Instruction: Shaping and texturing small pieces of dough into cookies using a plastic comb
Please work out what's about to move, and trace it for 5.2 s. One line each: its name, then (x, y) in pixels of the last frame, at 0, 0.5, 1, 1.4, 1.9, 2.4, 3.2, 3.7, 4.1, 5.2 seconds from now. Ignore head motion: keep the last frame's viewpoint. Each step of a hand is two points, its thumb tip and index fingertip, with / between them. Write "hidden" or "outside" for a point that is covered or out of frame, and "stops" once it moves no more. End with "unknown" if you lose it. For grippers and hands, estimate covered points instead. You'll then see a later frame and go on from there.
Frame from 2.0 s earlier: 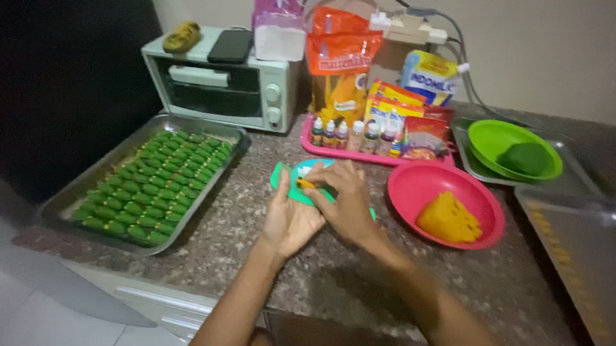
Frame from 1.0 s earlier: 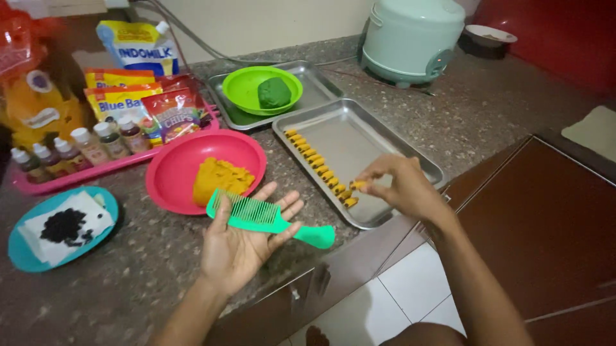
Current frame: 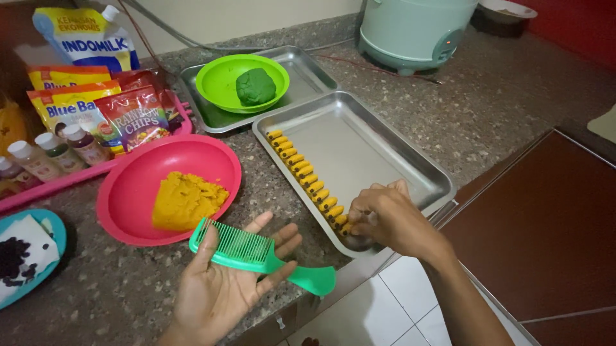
green plastic comb: (262, 257) (259, 256) (202, 245) (42, 237) (60, 234) (57, 232) (58, 234) (45, 236) (38, 248) (61, 235)
small yellow cookie dough piece: hidden hidden hidden hidden hidden hidden hidden (14, 298) (28, 291) (63, 275)
left hand: (211, 223)/(271, 213) (209, 224)/(268, 214) (133, 227)/(207, 208) outside outside/(11, 205) outside/(14, 207) outside/(27, 203) outside/(15, 200) outside outside/(2, 205)
right hand: (352, 230)/(357, 230) (360, 207)/(362, 208) (276, 144)/(281, 158) (197, 173)/(193, 163) (170, 183)/(169, 175) (183, 173)/(183, 174) (27, 282)/(23, 265) outside outside (186, 165)/(182, 155)

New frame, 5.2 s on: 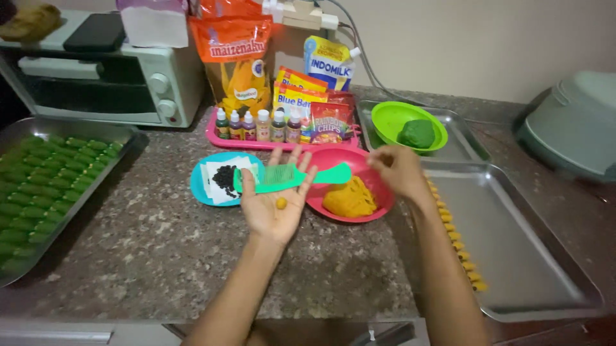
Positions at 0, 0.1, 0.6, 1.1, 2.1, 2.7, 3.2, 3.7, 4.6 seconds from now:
right hand: (363, 169)/(365, 161) (361, 178)/(359, 174) (363, 180)/(358, 180) (364, 182)/(358, 182) (354, 186)/(351, 181) (368, 174)/(363, 169) (280, 207)/(276, 194) (287, 208)/(280, 201) (282, 163)/(270, 118)

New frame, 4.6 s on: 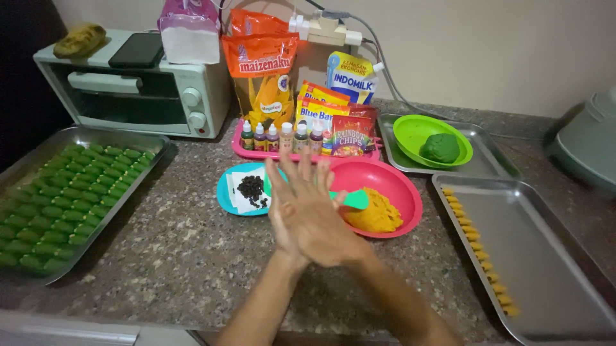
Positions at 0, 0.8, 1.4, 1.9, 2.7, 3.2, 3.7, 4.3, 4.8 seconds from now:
green plastic comb: (323, 194) (324, 194) (323, 189) (323, 193) (339, 204) (339, 203) (337, 202) (323, 194) (334, 201)
small yellow cookie dough piece: hidden hidden hidden hidden hidden hidden (335, 193) (313, 185) (323, 198)
left hand: (264, 173)/(302, 150) (278, 176)/(309, 153) (267, 171)/(302, 149) (289, 186)/(294, 155) (291, 168)/(333, 156) (302, 168)/(341, 160) (323, 179)/(353, 173) (297, 172)/(320, 158) (312, 177)/(348, 167)
right hand: (307, 174)/(297, 130) (317, 162)/(304, 132) (309, 161)/(295, 128) (314, 154)/(305, 123) (303, 161)/(298, 133) (314, 156)/(312, 131) (353, 142)/(339, 120) (311, 192)/(309, 181) (325, 159)/(314, 152)

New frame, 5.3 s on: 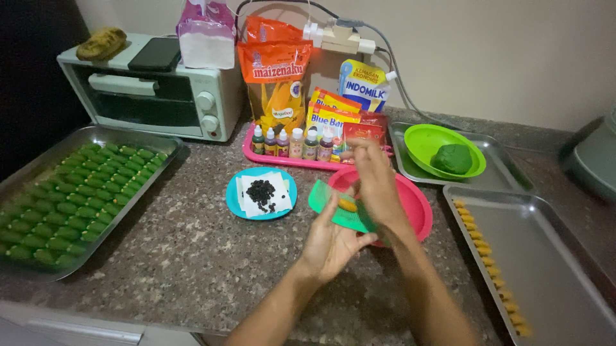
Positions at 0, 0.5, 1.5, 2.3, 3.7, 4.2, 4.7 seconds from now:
green plastic comb: (350, 214) (331, 205) (330, 205) (189, 195) (251, 199) (248, 201) (209, 192)
small yellow cookie dough piece: (347, 205) (326, 193) (325, 194) (168, 191) hidden (229, 196) (192, 188)
left hand: (335, 191)/(364, 183) (312, 180)/(337, 169) (310, 180)/(336, 172) (145, 183)/(175, 164) (218, 182)/(241, 174) (217, 183)/(240, 172) (171, 183)/(196, 164)
right hand: (358, 153)/(344, 143) (332, 204)/(328, 187) (327, 201)/(323, 180) (285, 190)/(279, 186) (224, 201)/(225, 196) (225, 194)/(221, 186) (276, 193)/(273, 191)

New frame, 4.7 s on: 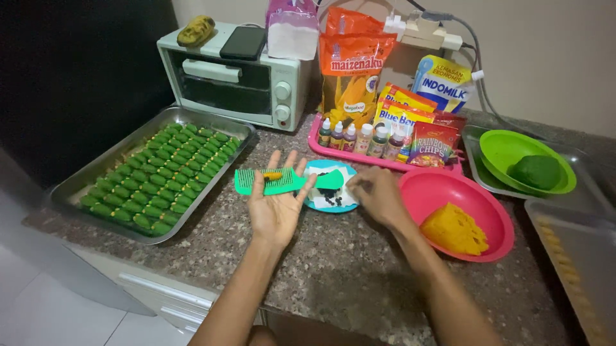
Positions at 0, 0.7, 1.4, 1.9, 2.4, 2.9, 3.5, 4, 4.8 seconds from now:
green plastic comb: (289, 181) (289, 183) (325, 199) (323, 195) (321, 194) (359, 202) (510, 277) (561, 303) (566, 300)
small yellow cookie dough piece: (273, 176) (274, 177) (320, 189) (315, 186) (313, 186) (359, 187) (599, 281) outside outside
left hand: (257, 169)/(277, 153) (258, 171)/(278, 154) (309, 177)/(333, 169) (304, 176)/(328, 168) (298, 175)/(325, 165) (335, 176)/(361, 169) (482, 235)/(524, 240) (538, 258)/(574, 269) (541, 256)/(578, 268)
right hand: (348, 189)/(346, 186) (345, 198)/(344, 196) (322, 183)/(323, 179) (314, 187)/(312, 184) (315, 195)/(314, 179) (356, 192)/(359, 181) (606, 292)/(608, 286) outside outside

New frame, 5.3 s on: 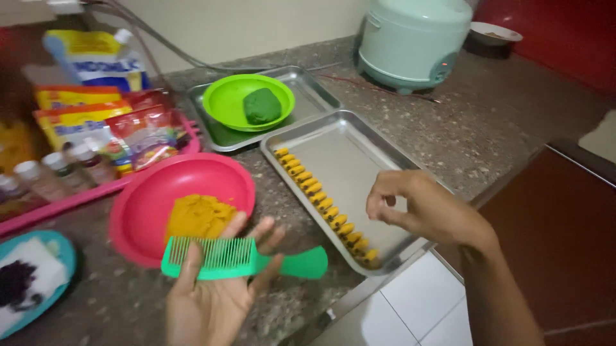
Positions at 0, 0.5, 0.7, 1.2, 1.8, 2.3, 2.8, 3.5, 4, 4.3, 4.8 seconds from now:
green plastic comb: (245, 261) (28, 260) (22, 247) (24, 263) (31, 264) (43, 264) (46, 256) (25, 264) (23, 262) (23, 262) (49, 255)
small yellow dough lump: hidden hidden hidden hidden (212, 181) hidden hidden (14, 307) (8, 308) outside (47, 298)
left hand: (192, 240)/(245, 214) outside outside outside outside outside/(17, 225) outside/(13, 224) outside outside outside outside/(27, 222)
right hand: (369, 212)/(371, 220) (216, 200)/(212, 194) (190, 206)/(192, 195) (181, 206)/(183, 205) (210, 177)/(204, 176) outside outside (175, 212)/(176, 209) (139, 175)/(134, 165) outside outside

